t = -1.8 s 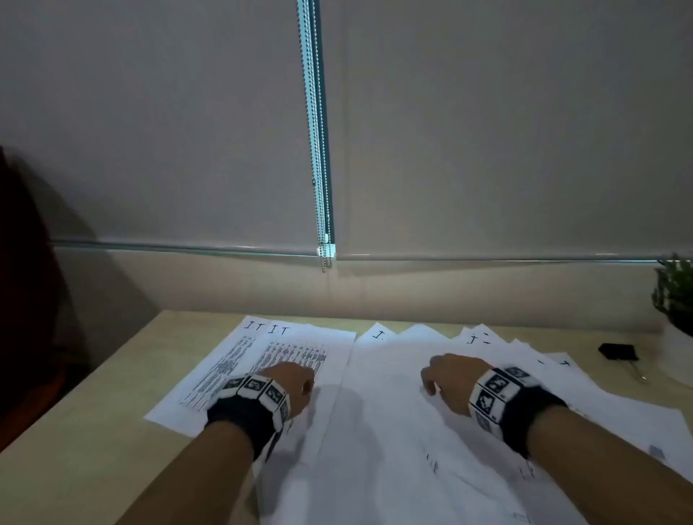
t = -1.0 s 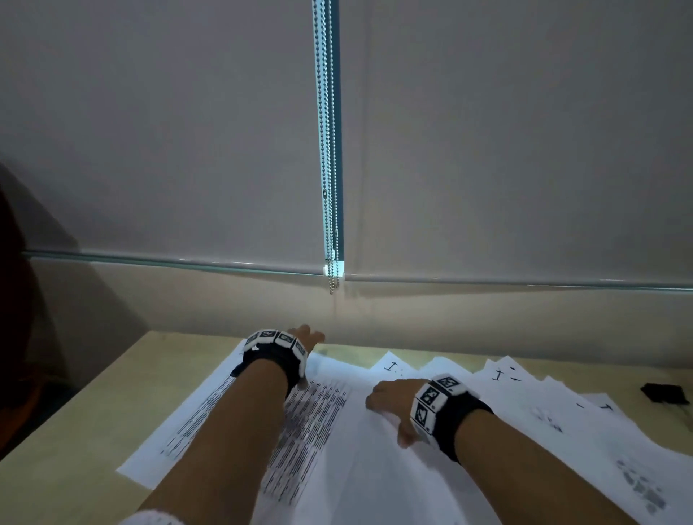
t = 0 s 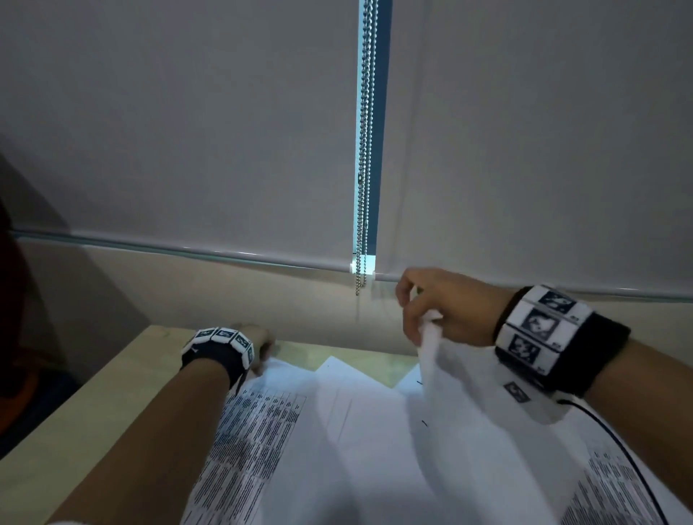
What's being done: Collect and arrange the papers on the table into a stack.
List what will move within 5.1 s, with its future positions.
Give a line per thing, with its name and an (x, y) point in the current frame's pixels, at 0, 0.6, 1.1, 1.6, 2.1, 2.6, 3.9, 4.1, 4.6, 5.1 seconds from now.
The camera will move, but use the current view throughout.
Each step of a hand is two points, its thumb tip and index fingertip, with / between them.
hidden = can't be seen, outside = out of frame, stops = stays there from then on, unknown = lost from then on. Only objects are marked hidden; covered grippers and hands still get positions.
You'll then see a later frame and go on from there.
stack of printed papers marked I.T.: (247, 449) (269, 347) (427, 427) (485, 357) (351, 409) (347, 415) (364, 409) (371, 392) (405, 398) (474, 334)
printed sheet marked I.T.: (493, 428) (583, 420) (511, 422) hidden hidden hidden hidden hidden hidden hidden
printed sheets marked I.T.: (612, 493) (612, 493) (612, 493) (612, 493) outside outside (610, 520) (647, 429) (491, 403) hidden
left hand: (254, 373)/(261, 359) (274, 228)/(284, 225) (499, 216)/(484, 220) (438, 345)/(402, 301) (310, 394)/(291, 379) (306, 404)/(287, 389) (323, 393)/(304, 377) (332, 374)/(318, 360) (375, 340)/(410, 354) (368, 322)/(370, 304)
right hand: (424, 334)/(409, 346) (605, 322)/(602, 318) (552, 250)/(535, 219) (570, 207)/(559, 188) (533, 448)/(504, 404) (670, 437)/(651, 437) (594, 393)/(593, 390) (631, 314)/(627, 309) (478, 258)/(481, 249) (568, 294)/(625, 237)

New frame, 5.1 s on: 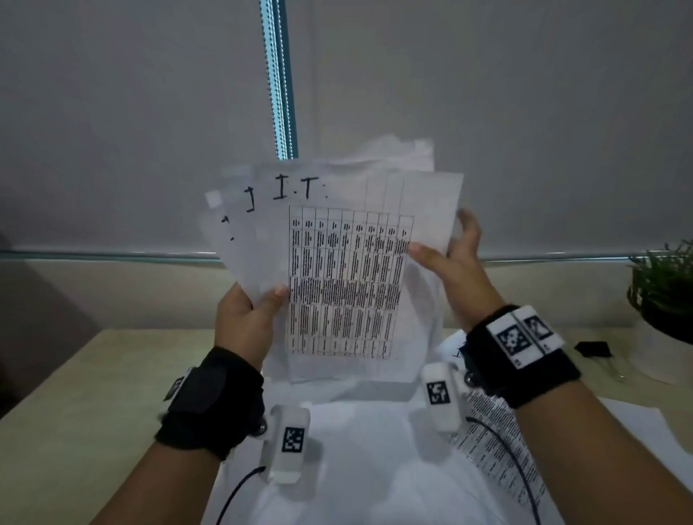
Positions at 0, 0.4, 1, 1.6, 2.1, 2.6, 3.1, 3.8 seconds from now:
stack of printed papers marked I.T.: (344, 276) (348, 330) (333, 291) (356, 350) (365, 294) (343, 332) (135, 315) (72, 339)
blank white sheet: hidden hidden hidden hidden hidden hidden (311, 478) (337, 375)
left hand: (281, 284)/(280, 269) (306, 311)/(301, 292) (286, 290)/(283, 289) (282, 329)/(261, 312) (312, 249)/(279, 201) (298, 318)/(291, 306) (85, 313)/(69, 309) (14, 331)/outside
right hand: (407, 243)/(453, 204) (404, 300)/(408, 283) (399, 360)/(415, 351) (432, 335)/(437, 309) (404, 257)/(397, 252) (400, 331)/(401, 303) (334, 421)/(360, 409) (333, 311)/(334, 294)

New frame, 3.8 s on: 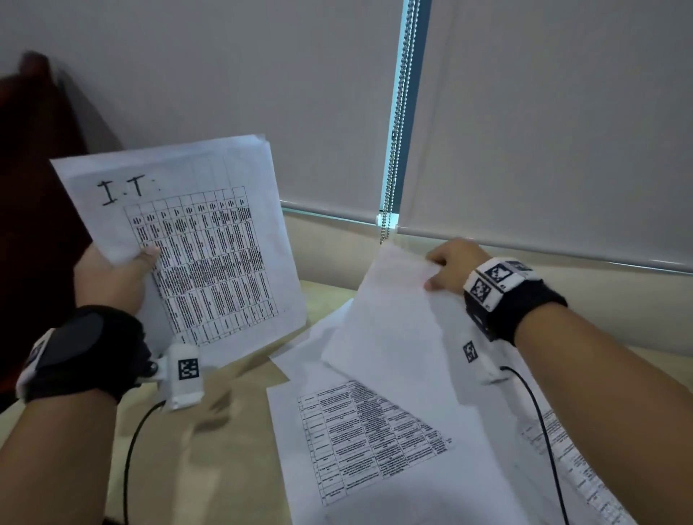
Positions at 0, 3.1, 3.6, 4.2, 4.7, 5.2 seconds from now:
stack of printed papers marked I.T.: (195, 260) (280, 272) (321, 253) (326, 258) (245, 280) (241, 278)
printed sheets marked I.T.: (368, 444) (403, 460) (431, 300) (409, 285) (267, 280) (264, 275)
blank white sheet: hidden hidden hidden hidden (537, 427) (530, 413)
left hand: (156, 243)/(138, 226) (236, 252)/(226, 235) (306, 227)/(312, 204) (341, 268)/(330, 248) (213, 281)/(185, 292) (217, 277)/(189, 290)
right hand: (424, 283)/(426, 266) (447, 393)/(461, 391) (439, 200)/(442, 190) (410, 184)/(406, 147) (491, 383)/(483, 328) (517, 362)/(520, 347)

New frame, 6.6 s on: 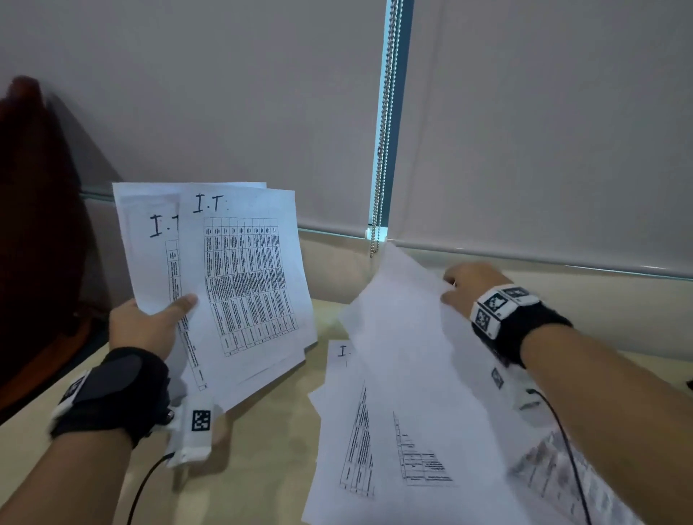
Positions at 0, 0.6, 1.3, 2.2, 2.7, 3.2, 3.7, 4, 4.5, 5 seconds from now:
stack of printed papers marked I.T.: (227, 292) (288, 296) (274, 288) (333, 272) (404, 256) (452, 315) (457, 294) (451, 311) (454, 235) (447, 328)
printed sheets marked I.T.: (249, 287) (311, 293) (295, 283) hidden hidden hidden hidden hidden hidden hidden
printed sheets marked I.T.: hidden (487, 397) (510, 453) (412, 287) (421, 263) hidden hidden hidden hidden hidden
left hand: (194, 292)/(170, 285) (260, 295)/(239, 287) (248, 290)/(228, 280) (340, 273)/(335, 269) (366, 250)/(347, 240) (409, 274)/(396, 265) (410, 260)/(396, 243) (402, 273)/(386, 255) (374, 252)/(363, 244) (376, 295)/(366, 287)
right hand: (446, 297)/(443, 290) (429, 444)/(455, 417) (437, 400)/(382, 372) (390, 200)/(385, 187) (533, 175)/(615, 133) (515, 290)/(526, 270) (515, 289)/(527, 271) (509, 306)/(519, 285) (522, 293)/(522, 283) (515, 337)/(516, 313)

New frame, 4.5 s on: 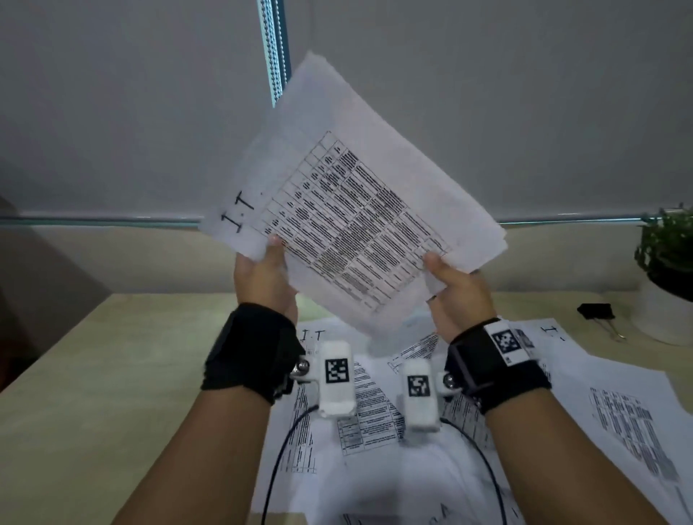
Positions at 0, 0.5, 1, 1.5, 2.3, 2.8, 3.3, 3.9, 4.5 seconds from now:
stack of printed papers marked I.T.: (352, 211) (366, 299) (363, 225) (349, 292) (282, 265) (263, 261) (250, 258) (259, 272) (301, 233)
printed sheets marked I.T.: (484, 398) (484, 398) (484, 398) (475, 391) (466, 384) (433, 344) (476, 184) (398, 431) (368, 253)
left hand: (279, 238)/(270, 232) (295, 280)/(287, 274) (311, 157)/(222, 111) (306, 264)/(292, 248) (249, 233)/(233, 218) (230, 234)/(212, 221) (216, 229)/(200, 224) (222, 244)/(208, 232) (296, 203)/(295, 187)
right hand: (416, 256)/(421, 247) (425, 297)/(426, 275) (407, 200)/(409, 188) (411, 292)/(409, 267) (489, 325)/(493, 311) (490, 301)/(494, 296) (565, 113)/(564, 112) (469, 368)/(467, 361) (355, 126)/(340, 119)

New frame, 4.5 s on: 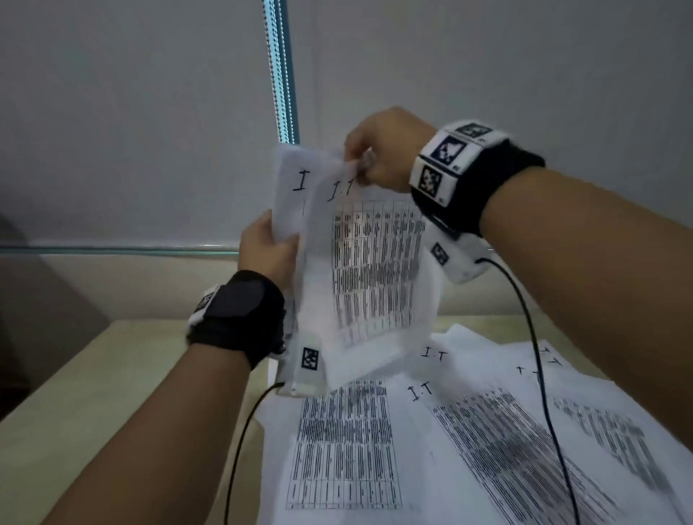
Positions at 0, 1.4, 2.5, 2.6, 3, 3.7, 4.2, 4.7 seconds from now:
stack of printed papers marked I.T.: (309, 260) (202, 306) (202, 287) (214, 270) (302, 276) (349, 257) (349, 299) (343, 290)
printed sheets marked I.T.: (504, 455) (414, 416) (319, 318) (294, 285) (366, 264) hidden hidden hidden
left hand: (304, 233)/(304, 219) (157, 311)/(138, 310) (154, 284)/(141, 280) (194, 274)/(184, 262) (280, 258)/(288, 273) (298, 247)/(289, 245) (296, 258)/(288, 247) (292, 258)/(283, 250)
right hand: (358, 166)/(345, 161) (376, 366)/(371, 362) (312, 258)/(324, 253) (291, 225)/(299, 214) (334, 194)/(332, 183) (417, 241)/(447, 210) (399, 275)/(407, 269) (392, 279)/(399, 259)

